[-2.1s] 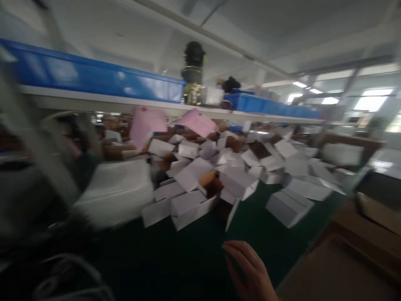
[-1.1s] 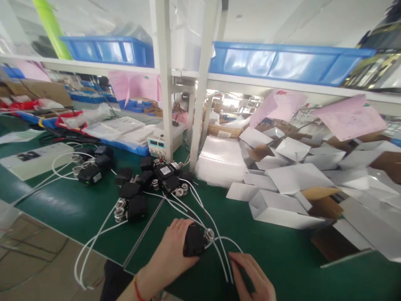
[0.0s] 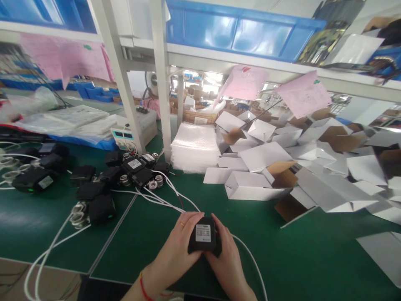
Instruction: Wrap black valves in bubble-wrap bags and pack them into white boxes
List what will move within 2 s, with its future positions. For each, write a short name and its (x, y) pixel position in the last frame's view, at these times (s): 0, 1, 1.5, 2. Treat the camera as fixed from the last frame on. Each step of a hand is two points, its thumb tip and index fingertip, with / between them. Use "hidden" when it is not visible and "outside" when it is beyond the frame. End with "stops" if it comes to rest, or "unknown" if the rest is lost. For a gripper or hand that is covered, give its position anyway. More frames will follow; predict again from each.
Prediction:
black valve with white cable: (204, 235) (204, 217) (213, 210) (222, 212)
left hand: (194, 242)/(205, 217) (201, 206)/(197, 202) (198, 204)/(201, 196) (204, 211)/(207, 197)
right hand: (211, 245)/(213, 217) (206, 231)/(206, 222) (222, 225)/(211, 228) (226, 227)/(212, 229)

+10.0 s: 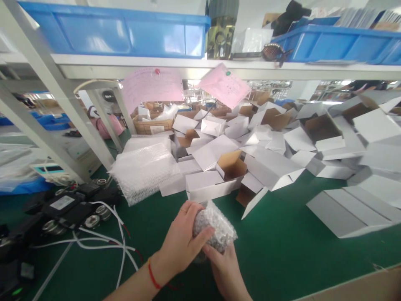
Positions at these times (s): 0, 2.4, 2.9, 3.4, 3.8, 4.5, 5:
bubble-wrap bag: (213, 227) hidden hidden (150, 273) (168, 240) (157, 255) (149, 265)
white cardboard box: (209, 186) (181, 228) (185, 226) (178, 226) (170, 232) (170, 241) (149, 254)
left hand: (206, 222)/(205, 212) (166, 256)/(167, 264) (169, 260)/(172, 267) (176, 256)/(189, 253) (160, 267)/(166, 271) (153, 284)/(165, 280) (133, 273)/(140, 228)

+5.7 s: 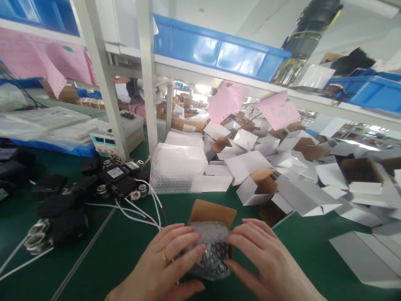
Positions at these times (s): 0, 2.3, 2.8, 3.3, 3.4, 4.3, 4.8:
white cardboard box: (210, 238) (195, 248) (195, 254) (202, 257) (203, 250) (209, 237) (215, 232)
left hand: (200, 277)/(205, 248) (191, 281)/(202, 266) (193, 279)/(200, 273) (196, 285)/(205, 246) (195, 281)/(201, 230) (215, 248)/(190, 206) (195, 247)/(196, 207)

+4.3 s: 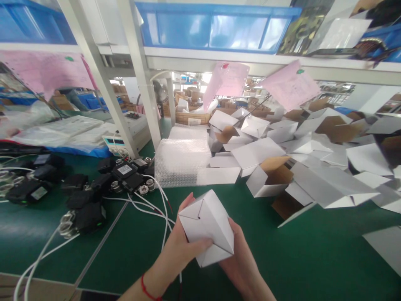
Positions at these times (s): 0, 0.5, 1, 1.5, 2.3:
white cardboard box: (208, 228) (213, 223) (212, 232) (215, 233) (217, 243)
left hand: (211, 239)/(190, 198) (193, 238)/(192, 199) (193, 247)/(199, 205) (196, 247)/(195, 207) (196, 256)/(205, 212)
right hand: (226, 218)/(209, 218) (233, 223)/(223, 214) (228, 225)/(218, 219) (227, 232)/(222, 217) (224, 229)/(215, 226)

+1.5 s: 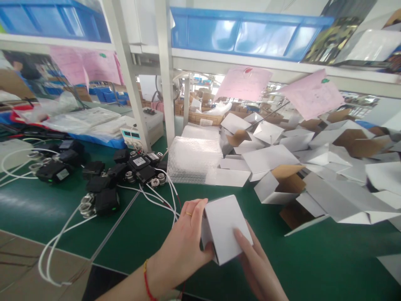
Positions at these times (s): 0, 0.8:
white cardboard box: (226, 228) (226, 238)
left hand: (206, 239)/(209, 201) (206, 247)/(218, 207)
right hand: (238, 229)/(232, 216) (234, 226)/(223, 223)

